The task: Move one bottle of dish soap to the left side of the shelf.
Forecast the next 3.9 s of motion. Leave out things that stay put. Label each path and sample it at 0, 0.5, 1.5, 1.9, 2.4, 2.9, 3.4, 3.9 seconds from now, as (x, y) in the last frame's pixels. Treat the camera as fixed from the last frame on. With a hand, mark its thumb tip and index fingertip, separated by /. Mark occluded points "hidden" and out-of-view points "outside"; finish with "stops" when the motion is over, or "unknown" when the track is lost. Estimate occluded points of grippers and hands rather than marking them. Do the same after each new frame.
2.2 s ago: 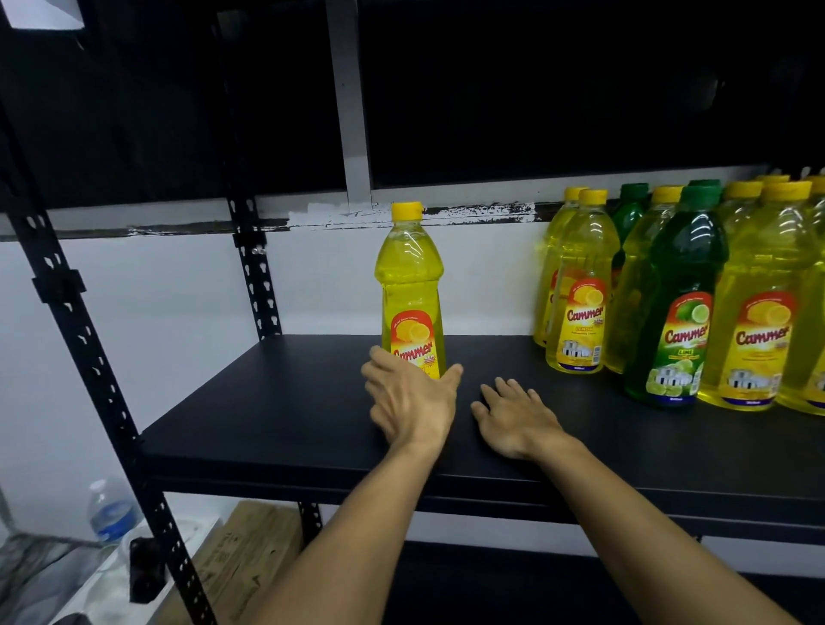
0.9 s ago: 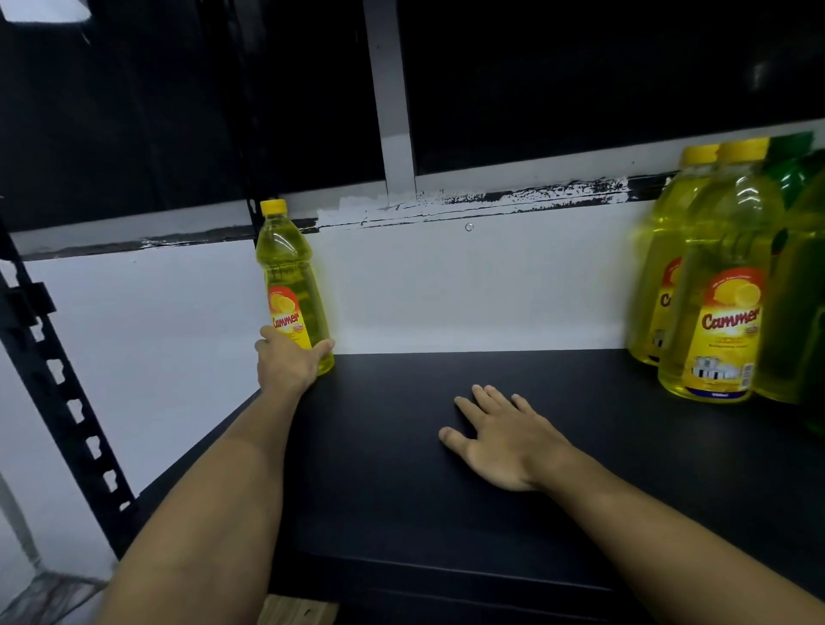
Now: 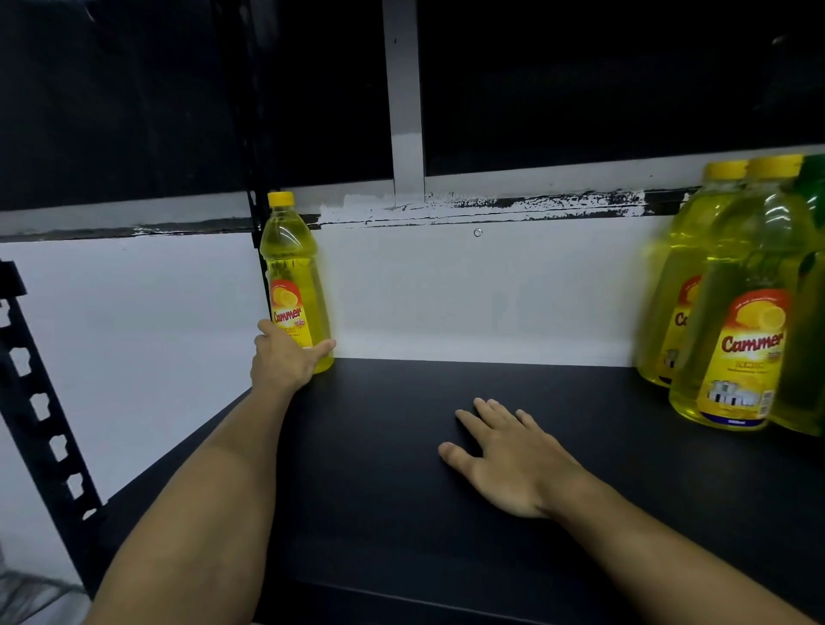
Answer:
yellow dish soap bottle: (745, 296) (745, 296) (745, 296) (745, 296) (745, 296) (723, 306) (657, 331) (601, 344)
left hand: (332, 341)/(274, 329) (334, 350)/(277, 340) (352, 384)/(289, 360) (518, 462)/(487, 420) (529, 464)/(502, 426) (532, 463)/(502, 428) (529, 465)/(502, 432) (502, 449)/(502, 421)
right hand: (443, 441)/(456, 402) (444, 441)/(456, 402) (448, 438)/(463, 415) (642, 425)/(639, 408) (709, 344)/(818, 295) (675, 353)/(781, 326) (609, 384)/(724, 330) (574, 393)/(669, 338)

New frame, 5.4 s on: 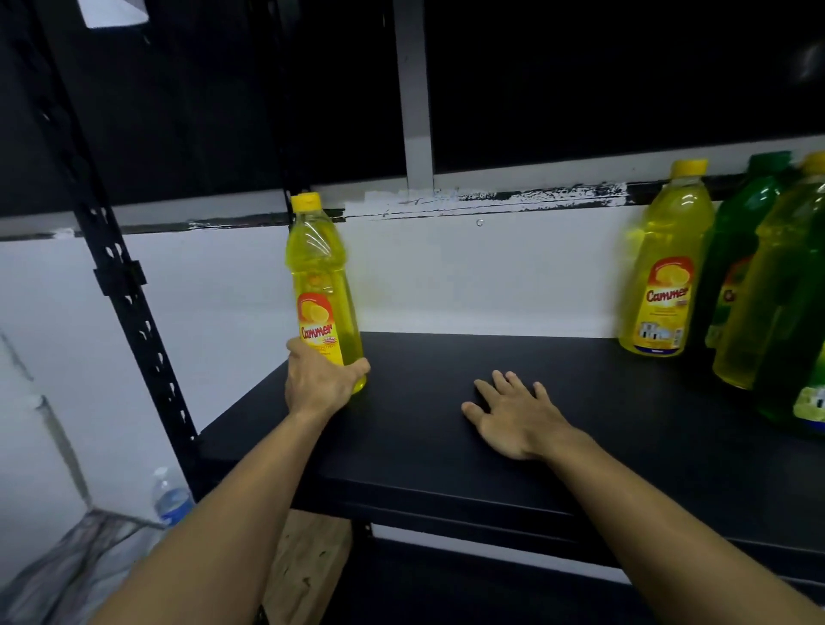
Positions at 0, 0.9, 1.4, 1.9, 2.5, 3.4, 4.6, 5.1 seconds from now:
yellow dish soap bottle: (324, 295) (294, 280) (296, 280) stops
yellow dish soap bottle: (668, 262) (668, 262) (668, 262) (668, 262) (668, 262) (673, 261) (623, 308) (618, 315)
left hand: (366, 358)/(308, 345) (334, 336)/(284, 323) (334, 336)/(286, 323) (337, 333)/(281, 321) (443, 383)/(383, 339) (551, 400)/(522, 372) (541, 399)/(526, 377) (539, 398)/(525, 376)
right hand: (466, 400)/(477, 375) (458, 390)/(472, 366) (457, 390)/(471, 366) (457, 390)/(471, 366) (498, 403)/(510, 401) (637, 300)/(706, 272) (577, 345)/(664, 321) (629, 340)/(675, 329)

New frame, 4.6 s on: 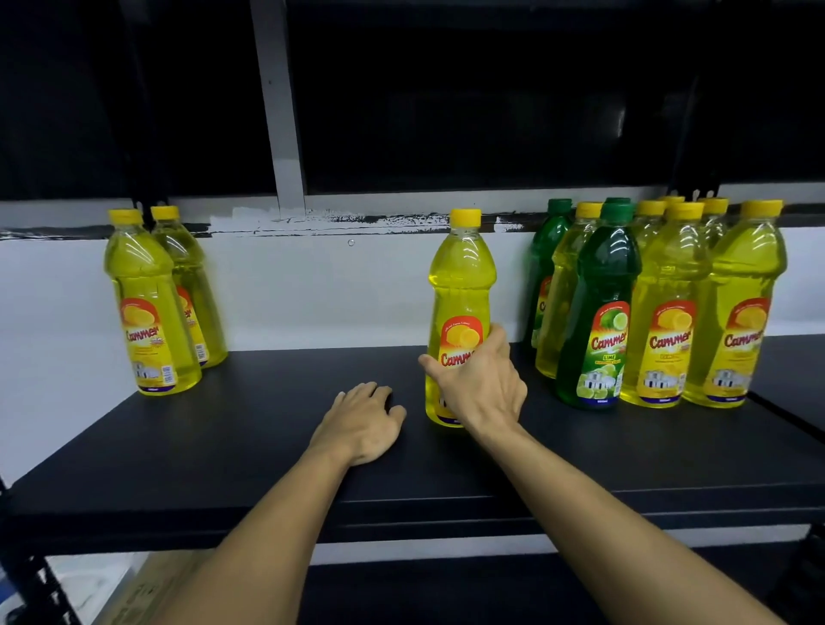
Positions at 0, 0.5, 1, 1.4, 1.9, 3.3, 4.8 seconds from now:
yellow dish soap bottle: (460, 320) (456, 325) (454, 324) (454, 321) (349, 334) (89, 326) (82, 330)
left hand: (400, 402)/(391, 383) (398, 401)/(391, 383) (393, 372)/(377, 355) (499, 382)/(424, 356) (395, 398)/(320, 369) (162, 384)/(90, 371) (171, 382)/(97, 365)
right hand: (423, 353)/(488, 329) (457, 346)/(495, 335) (503, 411)/(503, 389) (501, 413)/(503, 391) (431, 426)/(441, 399) (343, 412)/(367, 386) (342, 412)/(366, 385)

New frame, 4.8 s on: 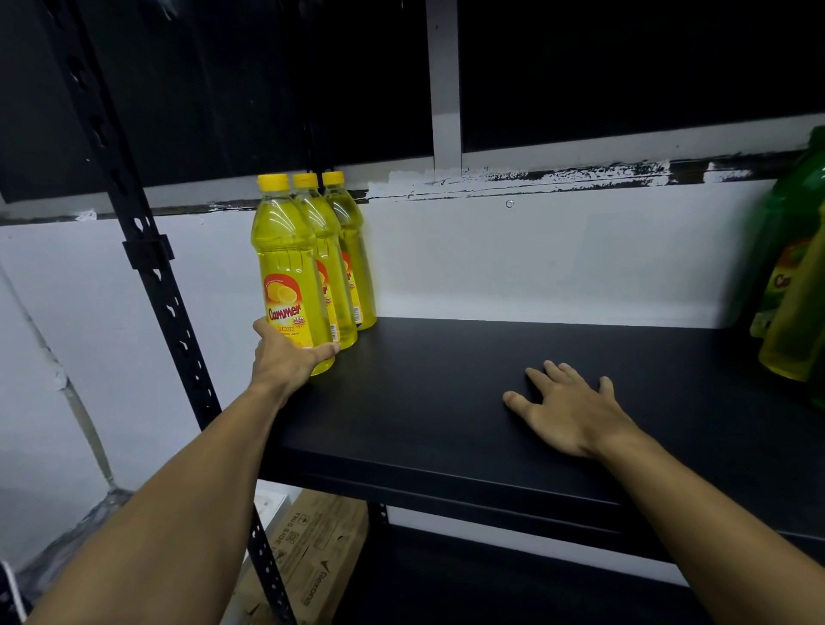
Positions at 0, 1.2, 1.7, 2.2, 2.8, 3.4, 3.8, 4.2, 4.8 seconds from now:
yellow dish soap bottle: (290, 277) (290, 276) (340, 289) stops
green dish soap bottle: outside outside outside outside outside outside outside outside (734, 241)
left hand: (338, 339)/(281, 319) (338, 341)/(281, 321) (351, 343)/(255, 313) (590, 394)/(539, 322) (665, 417)/(617, 380) (664, 416)/(615, 380) (665, 416)/(614, 381) (667, 417)/(617, 380) (657, 408)/(611, 369)
right hand: (507, 388)/(527, 363) (508, 389)/(528, 364) (509, 388)/(528, 368) (666, 431)/(666, 404) outside outside outside (728, 316)/outside (659, 283)/(746, 254)

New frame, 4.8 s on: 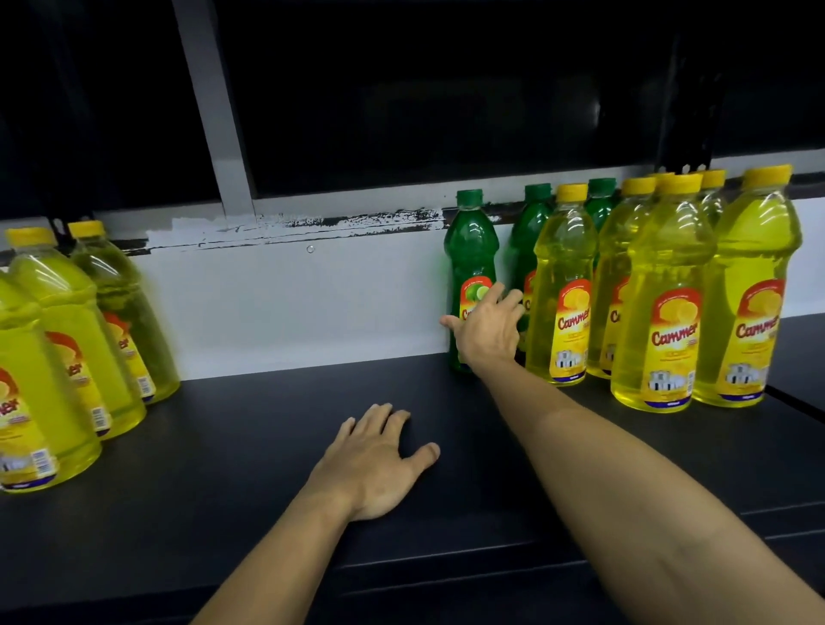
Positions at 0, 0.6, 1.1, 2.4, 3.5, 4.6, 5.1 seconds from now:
yellow dish soap bottle: (563, 289) (563, 289) (563, 289) (446, 328) (373, 338) (175, 324) (178, 313)
left hand: (436, 440)/(408, 404) (436, 439)/(409, 402) (435, 439)/(410, 403) (326, 482)/(307, 443) (440, 422)/(330, 397) (233, 385)/(157, 372) (230, 370)/(162, 362)
right hand: (443, 316)/(501, 286) (441, 311)/(505, 277) (514, 309)/(538, 270) (405, 391)/(487, 343) (468, 437)/(470, 401) (337, 440)/(362, 401) (336, 441)/(360, 404)

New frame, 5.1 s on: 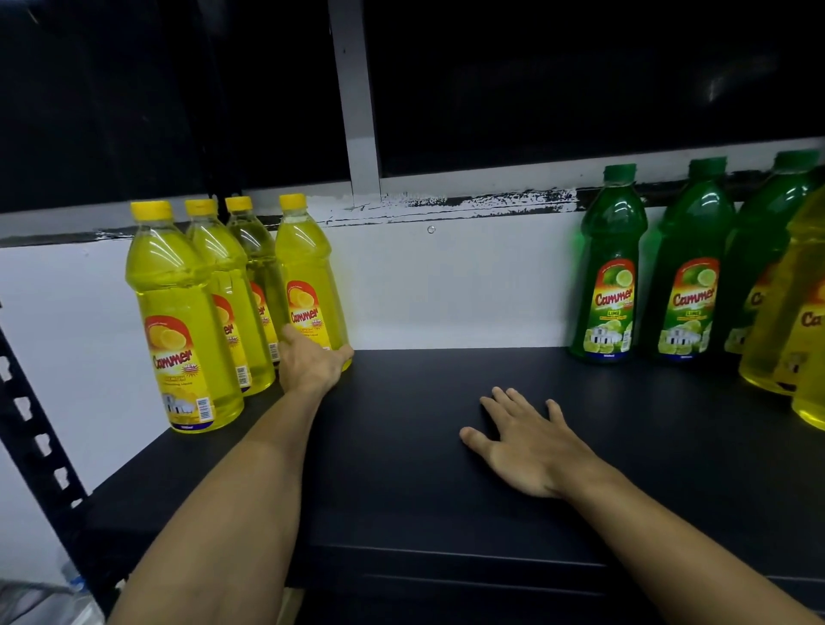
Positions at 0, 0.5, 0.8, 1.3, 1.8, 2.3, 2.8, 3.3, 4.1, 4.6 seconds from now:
yellow dish soap bottle: (815, 361) (815, 361) (815, 361) (815, 361) (815, 361) (815, 361) (815, 361) outside (670, 331) (639, 335)
left hand: (349, 344)/(290, 331) (350, 339)/(297, 333) (353, 337)/(300, 330) (352, 338)/(300, 328) (370, 363)/(308, 345) (530, 437)/(484, 388) (548, 441)/(525, 411) (549, 437)/(527, 410) (549, 439)/(526, 413) (538, 420)/(526, 414)
right hand: (465, 426)/(482, 391) (464, 424)/(481, 390) (465, 424)/(481, 390) (464, 425)/(481, 390) (465, 425)/(481, 393) (569, 455)/(573, 434) outside outside (616, 407)/(713, 358) (728, 375)/(722, 360)

